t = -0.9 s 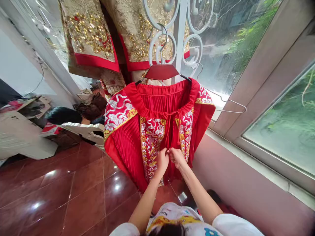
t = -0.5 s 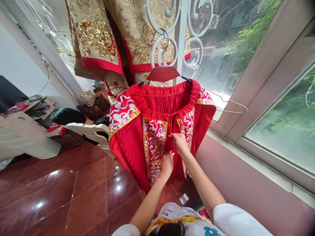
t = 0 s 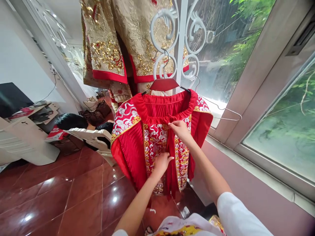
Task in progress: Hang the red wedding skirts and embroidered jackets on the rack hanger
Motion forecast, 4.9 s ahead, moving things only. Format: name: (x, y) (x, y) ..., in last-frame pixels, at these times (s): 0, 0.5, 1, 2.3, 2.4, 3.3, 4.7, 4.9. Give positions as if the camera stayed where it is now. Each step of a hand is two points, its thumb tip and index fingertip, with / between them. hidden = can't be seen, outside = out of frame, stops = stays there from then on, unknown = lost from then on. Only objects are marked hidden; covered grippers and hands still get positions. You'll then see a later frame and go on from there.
red pleated embroidered skirt: (162, 143) (164, 146) (166, 142) (162, 149) (162, 149) (165, 148) (163, 146) (163, 145)
left hand: (171, 155)/(170, 158) (139, 109)/(144, 105) (127, 95)/(130, 96) (160, 121)/(158, 126) (160, 120)/(155, 125) unknown
right hand: (169, 122)/(170, 130) (193, 103)/(189, 101) (198, 86)/(195, 88) (173, 114)/(172, 117) (174, 113)/(174, 115) (189, 121)/(189, 123) (181, 108)/(181, 111) (180, 109)/(180, 111)

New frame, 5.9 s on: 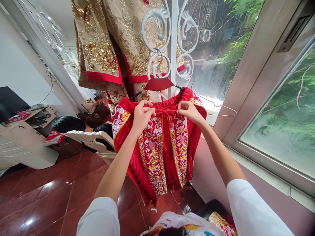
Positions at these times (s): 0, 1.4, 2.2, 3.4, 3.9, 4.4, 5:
red pleated embroidered skirt: (160, 143) (161, 146) (163, 147) (158, 149) (158, 148) (159, 145) (158, 144)
left hand: (155, 111)/(153, 107) (130, 99)/(128, 108) (122, 90)/(125, 103) (152, 108)/(153, 109) (155, 99)/(156, 108) (155, 113)/(155, 112) (162, 112)/(163, 113)
right hand: (177, 111)/(181, 110) (188, 95)/(187, 90) (196, 88)/(193, 95) (183, 102)/(183, 108) (184, 94)/(179, 98) (184, 104)/(186, 106) (169, 119)/(174, 123)

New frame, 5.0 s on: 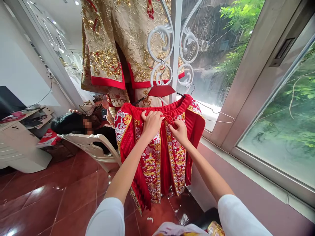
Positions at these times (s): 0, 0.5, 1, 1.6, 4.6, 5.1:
red pleated embroidered skirt: (158, 149) (161, 152) (162, 152) (161, 157) (161, 151) (161, 151)
red embroidered jacket: (216, 229) (216, 229) hidden hidden outside outside
left hand: (163, 118)/(164, 118) (156, 115)/(159, 110) (133, 108)/(128, 110) (126, 103)/(125, 108) outside unknown
right hand: (170, 125)/(175, 129) (184, 121)/(184, 119) (191, 102)/(190, 103) (192, 102)/(189, 103) outside/(238, 218) outside

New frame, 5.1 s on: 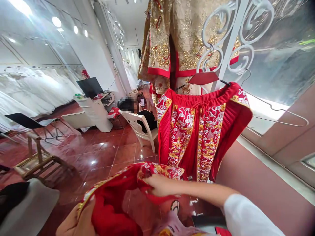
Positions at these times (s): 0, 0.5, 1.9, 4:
red embroidered jacket: (123, 200) (122, 123) (168, 120) (164, 125)
left hand: (101, 203)/(102, 193) (111, 110)/(110, 125) (166, 65)/(168, 66) (191, 68)/(189, 80)
right hand: (149, 191)/(143, 186) (145, 69)/(142, 70) (195, 64)/(190, 54) (214, 99)/(215, 100)

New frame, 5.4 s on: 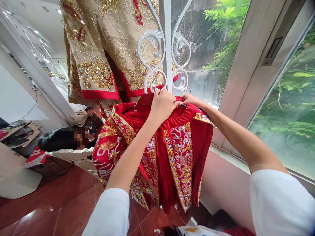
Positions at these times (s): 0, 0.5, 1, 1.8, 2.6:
red pleated embroidered skirt: (173, 154) (173, 154) (173, 154) (173, 154) (175, 171)
red embroidered jacket: (125, 147) (127, 148) (126, 151) (130, 145) (143, 150)
left hand: (180, 101)/(175, 105) (182, 100)/(177, 104) (180, 100)/(176, 101) (177, 99)/(180, 99) (198, 122)/(202, 116)

